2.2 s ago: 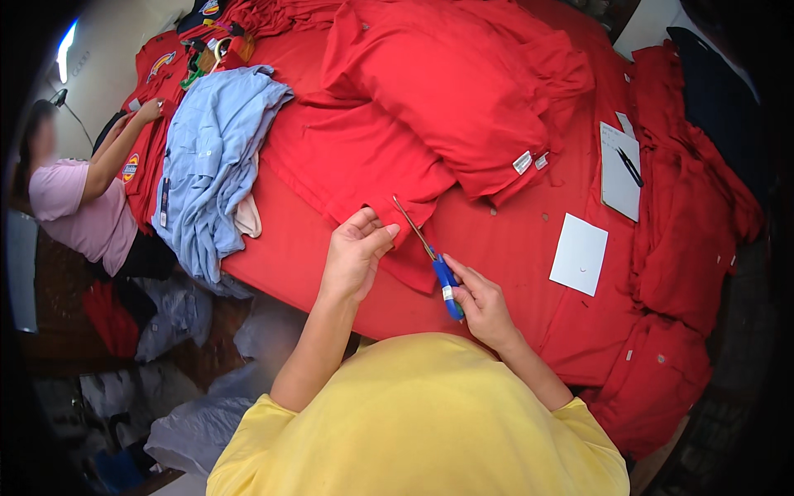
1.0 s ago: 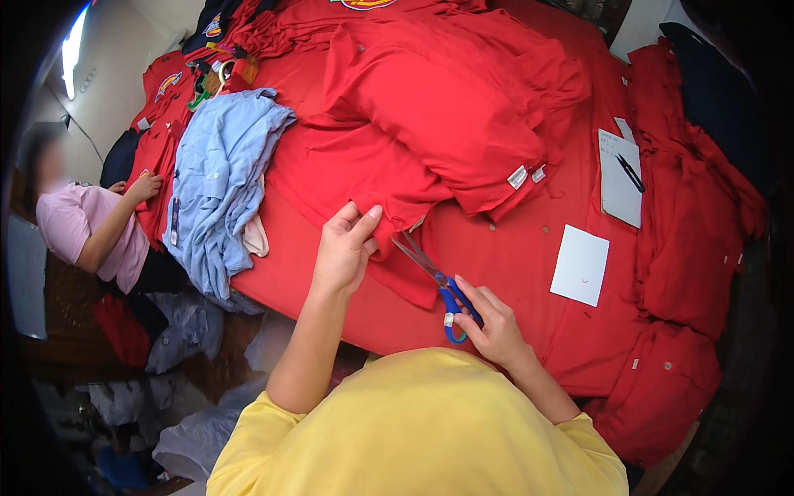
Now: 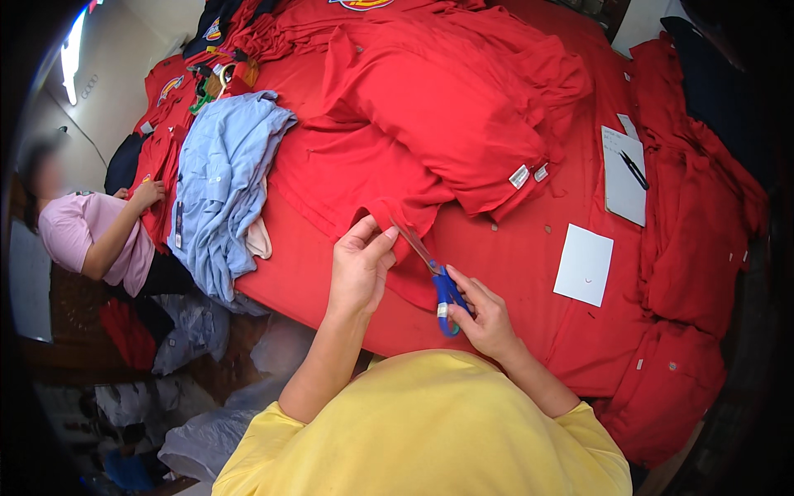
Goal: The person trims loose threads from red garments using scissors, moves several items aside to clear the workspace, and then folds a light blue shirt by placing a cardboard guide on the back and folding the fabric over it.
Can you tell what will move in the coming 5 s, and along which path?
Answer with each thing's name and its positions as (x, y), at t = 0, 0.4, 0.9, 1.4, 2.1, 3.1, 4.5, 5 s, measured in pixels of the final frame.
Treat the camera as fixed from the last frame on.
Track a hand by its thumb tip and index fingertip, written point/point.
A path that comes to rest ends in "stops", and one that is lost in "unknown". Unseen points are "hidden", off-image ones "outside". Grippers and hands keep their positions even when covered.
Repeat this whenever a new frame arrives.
blue-handled scissors: (437, 270) (433, 265) (428, 268) (424, 269) (414, 255) (424, 202) (482, 321) (470, 294)
red T-shirt: (357, 177) (358, 179) (360, 185) (359, 186) (357, 184) (352, 193) (372, 204) (371, 206)
left hand: (392, 231)/(394, 208) (398, 241)/(394, 211) (385, 242)/(381, 217) (384, 248)/(374, 215) (388, 247)/(379, 214) (417, 262)/(420, 247) (368, 60)/(369, 44) (303, 175)/(292, 153)
right hand: (450, 306)/(450, 268) (450, 303)/(445, 265) (449, 300)/(441, 262) (446, 298)/(436, 264) (436, 285)/(428, 252) (428, 244)/(433, 205) (471, 357)/(489, 325) (473, 330)/(480, 296)

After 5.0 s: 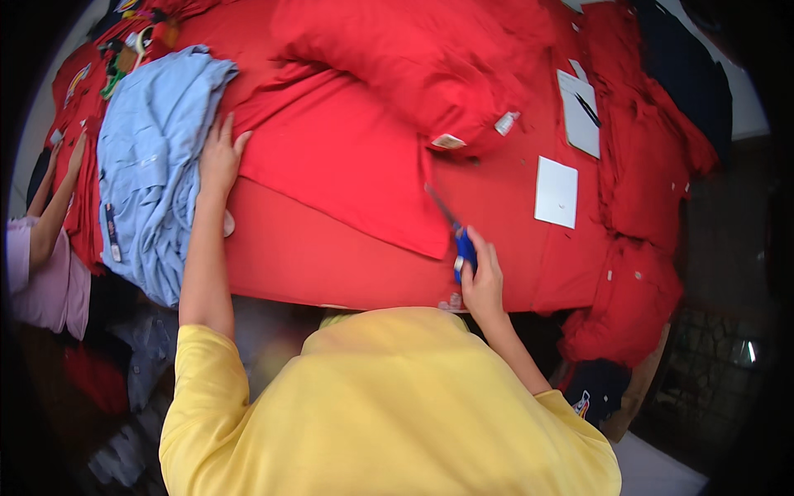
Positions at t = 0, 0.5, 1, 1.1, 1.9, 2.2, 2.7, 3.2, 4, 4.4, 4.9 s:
blue-handled scissors: (458, 232) (567, 253) (541, 235) (520, 224) (414, 111) (451, 224) (437, 224) (432, 218) stops
red T-shirt: (341, 155) (359, 153) (344, 156) (339, 156) (324, 154) (332, 144) (339, 133) (338, 125) stops
left hand: (247, 134)/(231, 111) (360, 195)/(340, 205) (360, 218)/(340, 237) (372, 222)/(355, 234) (362, 197)/(375, 178) (349, 175)/(362, 167) (384, 201)/(374, 171) (392, 189)/(377, 161) (402, 192)/(392, 161) (382, 184)/(374, 154) (392, 182)/(382, 155)
right hand: (466, 266)/(469, 232) (558, 277)/(571, 256) (542, 266)/(546, 238) (522, 257)/(527, 224) (429, 158)/(422, 105) (467, 261)/(461, 219) (454, 259)/(453, 218) (449, 249)/(445, 209) (457, 244)/(439, 208) (452, 254)/(455, 209) (449, 248)/(449, 206)

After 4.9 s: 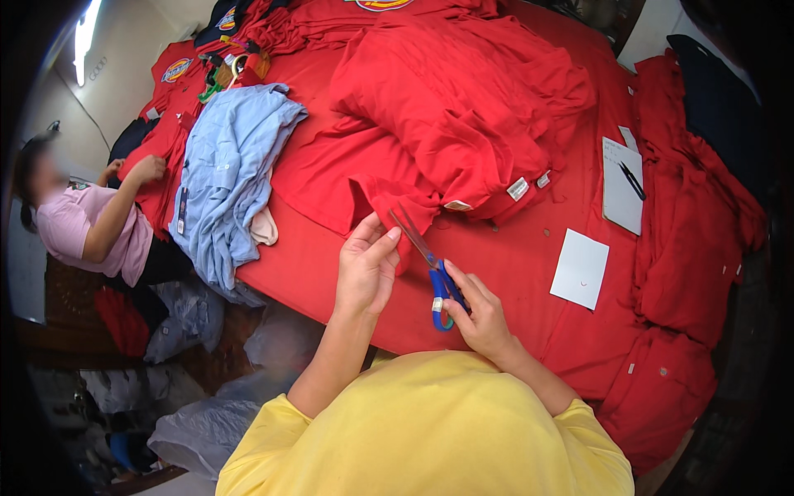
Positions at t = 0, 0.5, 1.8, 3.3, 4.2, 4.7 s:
blue-handled scissors: (434, 265) (432, 267) (469, 250) (317, 186) (467, 222) (596, 194)
red T-shirt: (352, 171) (352, 171) (373, 195) (373, 174) (368, 193) (436, 115)
left hand: (393, 229)/(392, 205) (392, 233)/(392, 208) (366, 226)/(379, 217) (293, 172)/(297, 164) (281, 164)/(267, 150) (363, 53)/(362, 39)
right hand: (444, 302)/(449, 261) (444, 304)/(447, 264) (475, 287)/(479, 250) (347, 218)/(344, 183) (471, 267)/(494, 233) (580, 210)/(601, 198)

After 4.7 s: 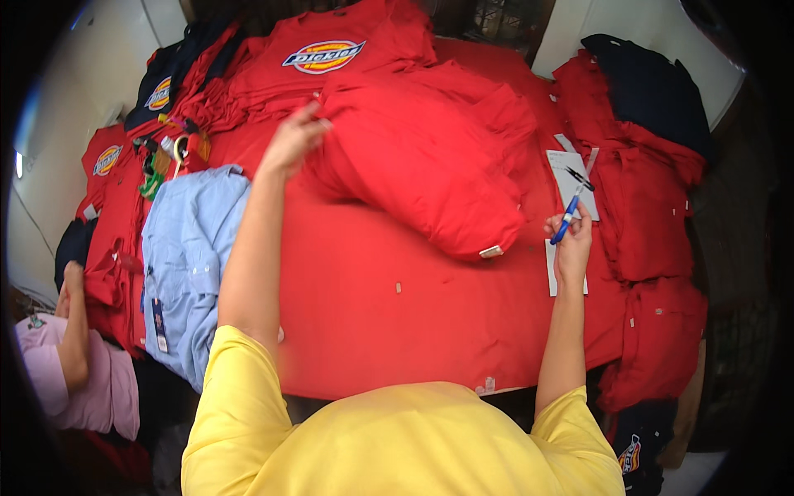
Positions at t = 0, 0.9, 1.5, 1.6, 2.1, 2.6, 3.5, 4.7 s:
blue-handled scissors: (572, 207) (572, 254) stops
pile of red T-shirts: (428, 149) (416, 159) (386, 214) (389, 211) (389, 204) (387, 214) (395, 199) (444, 80)
left hand: (328, 123)/(318, 107) (425, 242)/(404, 212) (405, 311)/(414, 295) (395, 319)/(398, 302) (365, 205)/(360, 182) (276, 310)/(272, 305) (322, 217)/(288, 188) (409, 102)/(431, 88)
right hand: (555, 222)/(567, 206) (435, 135)/(439, 117) (431, 173)/(423, 156) (477, 156)/(487, 138) (408, 152)/(409, 138) (434, 282)/(419, 278) (410, 377)/(382, 368) outside

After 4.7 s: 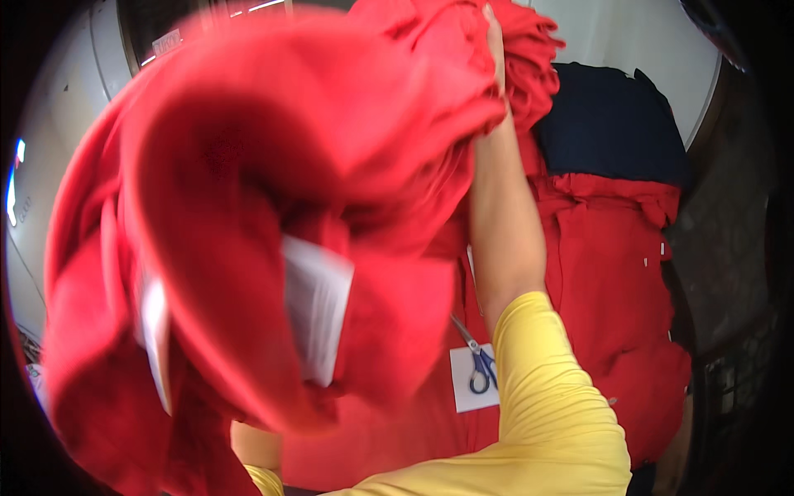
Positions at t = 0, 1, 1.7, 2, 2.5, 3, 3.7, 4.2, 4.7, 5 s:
blue-handled scissors: (475, 353) (501, 316) (510, 291) stops
pile of red T-shirts: (285, 198) (381, 223) (387, 184) (393, 202) stops
left hand: (216, 253)/(259, 219) (320, 311)/(298, 290) (428, 253)/(404, 232) (334, 280)/(322, 259) (277, 481)/(250, 464) outside (246, 393)/(236, 375) (268, 388)/(253, 363) (264, 393)/(251, 369) (326, 481)/(338, 463)
right hand: (477, 17)/(435, 14) (508, 334)/(513, 315) (455, 232)/(450, 201) (444, 277)/(474, 248) outside (238, 466)/(220, 435) (448, 485)/(463, 463) (412, 273)/(439, 255) (467, 487)/(493, 467) (459, 410)/(496, 392)

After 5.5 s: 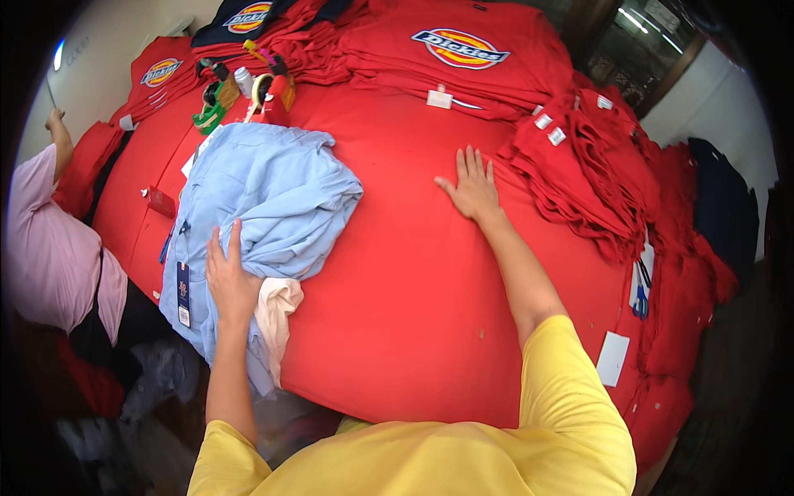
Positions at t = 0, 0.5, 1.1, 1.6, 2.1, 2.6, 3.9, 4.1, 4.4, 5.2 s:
pile of light blue shirts: (258, 217) (252, 216) (257, 196) (239, 197) (247, 243) (240, 233) (251, 231) stops
cream garment: (277, 312) (227, 308) (233, 285) (227, 295) (314, 344) (269, 324) (296, 342) stops
left hand: (252, 269)/(236, 226) (189, 254)/(188, 245) (202, 239)/(201, 227) (196, 252)/(189, 235) (296, 359)/(278, 328) (257, 305)/(245, 282) (347, 359)/(331, 337) (349, 359)/(333, 337) (351, 367)/(335, 345) (307, 353)/(297, 334)
right hand: (437, 180)/(464, 150) (310, 370)/(289, 337) (337, 174)/(338, 146) (310, 197)/(290, 207) (424, 102)/(444, 101) (297, 387)/(282, 349) (489, 228)/(519, 206) (469, 186)/(497, 160) (436, 135)/(466, 114) (365, 435)/(341, 423)

